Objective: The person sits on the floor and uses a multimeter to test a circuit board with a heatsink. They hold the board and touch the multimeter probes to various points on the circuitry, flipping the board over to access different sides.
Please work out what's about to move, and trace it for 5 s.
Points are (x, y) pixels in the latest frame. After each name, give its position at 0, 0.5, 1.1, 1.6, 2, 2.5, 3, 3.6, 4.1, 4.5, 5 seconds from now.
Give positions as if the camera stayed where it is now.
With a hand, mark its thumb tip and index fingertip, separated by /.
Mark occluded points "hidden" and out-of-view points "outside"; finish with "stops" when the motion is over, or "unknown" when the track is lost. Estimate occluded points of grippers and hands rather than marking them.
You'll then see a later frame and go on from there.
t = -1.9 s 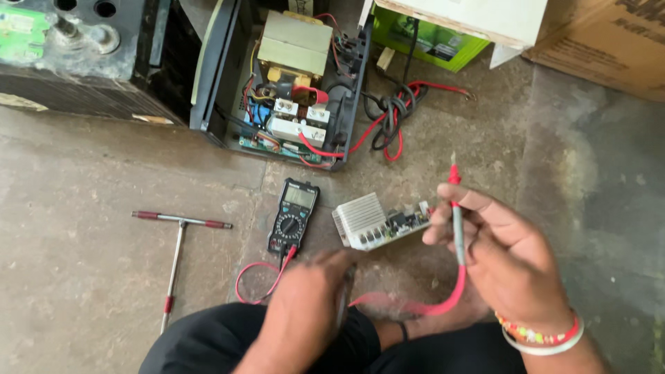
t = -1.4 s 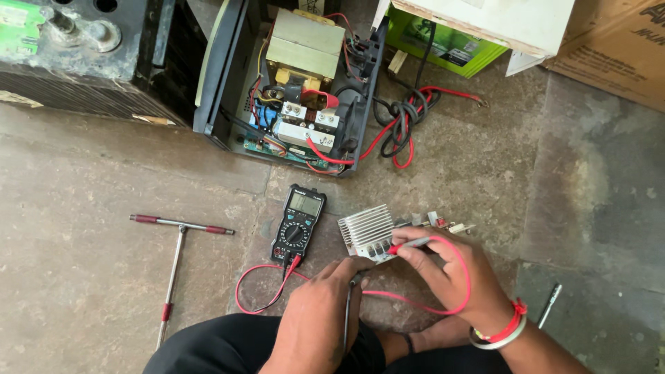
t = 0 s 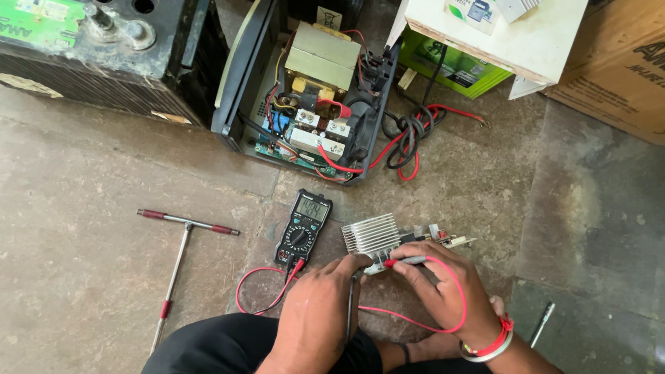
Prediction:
red multimeter probe with lead: (407, 261) (405, 266) (400, 261) (401, 261) (402, 258) (400, 262) (396, 261) (395, 259) (391, 261) stops
right hand: (400, 268)/(398, 255) (400, 273)/(393, 260) (397, 268)/(388, 258) (397, 264)/(390, 255) (397, 263)/(390, 253) (394, 267)/(387, 254) (390, 266)/(384, 255) (390, 263)/(383, 253) (383, 266)/(379, 253) stops

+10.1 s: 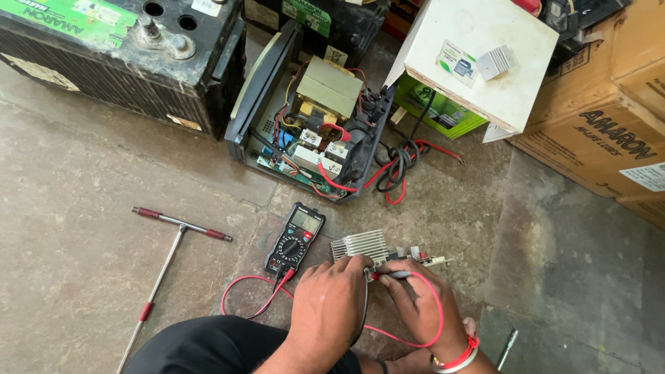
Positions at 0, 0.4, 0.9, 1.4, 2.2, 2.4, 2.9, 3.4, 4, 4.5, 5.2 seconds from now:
red multimeter probe with lead: (394, 274) (398, 271) (396, 273) (398, 270) (407, 264) (406, 265) (405, 267) (402, 268) (407, 265) (402, 269) (407, 264)
right hand: (387, 279)/(385, 269) (390, 276)/(387, 265) (387, 279)/(385, 269) (391, 275)/(385, 267) (398, 267)/(395, 260) (397, 268)/(395, 260) (396, 272)/(394, 262) (394, 272)/(394, 263) (398, 270)/(394, 262) (395, 274)/(393, 265) (398, 269)/(394, 261)

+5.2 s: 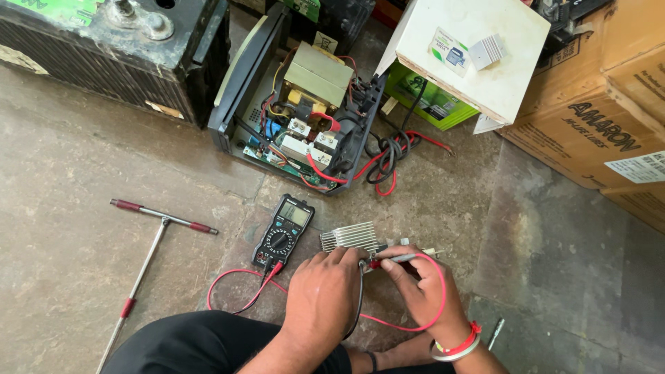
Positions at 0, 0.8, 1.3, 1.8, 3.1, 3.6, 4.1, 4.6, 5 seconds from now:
black multimeter probe with lead: (362, 264) (360, 262) (364, 263) (364, 262) (373, 260) (376, 250) (379, 244) (377, 241) (376, 239)
left hand: (353, 273)/(357, 262) (353, 272)/(359, 257) (358, 271)/(363, 257) (357, 272)/(367, 255) (366, 268)/(366, 256) (362, 265)/(360, 257) (368, 259)/(362, 254) (371, 255)/(363, 253) (372, 255)/(362, 250)

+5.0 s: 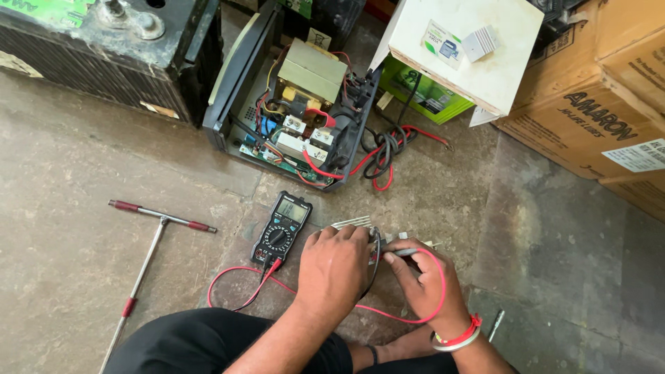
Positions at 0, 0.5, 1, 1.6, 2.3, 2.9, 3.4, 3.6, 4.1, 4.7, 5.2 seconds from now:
red multimeter probe with lead: (401, 252) (397, 256) (400, 252) (396, 254) (411, 243) (410, 242) (410, 235) (412, 235) (421, 237) (427, 238) (426, 238)
black multimeter probe with lead: (374, 233) (375, 233) (374, 231) (374, 232) (361, 222) (363, 226) (368, 228) (369, 228) (364, 227) (374, 220) (374, 219)
left hand: (370, 249)/(360, 245) (369, 248)/(360, 245) (369, 248)/(360, 244) (369, 247)/(360, 242) (370, 239)/(360, 238) (367, 242)/(358, 242) (367, 243)/(359, 243) (367, 245)/(358, 242) (352, 241)/(357, 240) (360, 237)/(363, 240) (367, 240)/(364, 241)
right hand: (388, 257)/(389, 251) (388, 260)/(386, 253) (389, 257)/(388, 249) (386, 261)/(386, 252) (402, 247)/(398, 242) (400, 245)/(397, 239) (403, 237)/(401, 231) (411, 234)/(408, 229) (416, 235)/(416, 230) stops

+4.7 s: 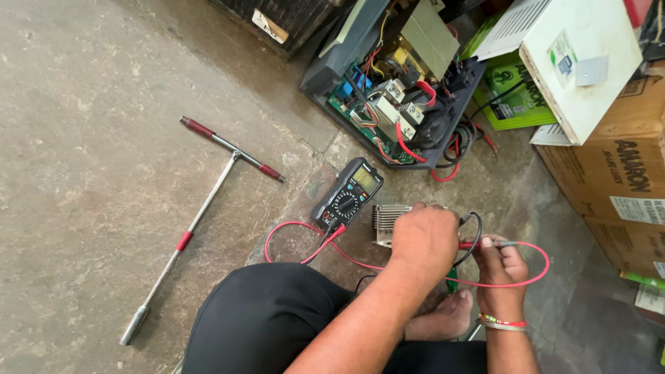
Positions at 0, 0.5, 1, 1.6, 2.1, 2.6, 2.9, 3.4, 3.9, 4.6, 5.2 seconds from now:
red multimeter probe with lead: (486, 244) (487, 244) (489, 243) (493, 241) (491, 243) (500, 240) (503, 240) (502, 235) (499, 240) stops
left hand: (446, 231)/(444, 234) (452, 235)/(444, 235) (449, 232)/(446, 234) (448, 232)/(445, 232) (448, 223)/(447, 223) (451, 224)/(448, 221) (460, 232)/(451, 224) (461, 234)/(450, 226) (466, 238)/(449, 227) (458, 232)/(450, 225) (455, 229)/(450, 223)

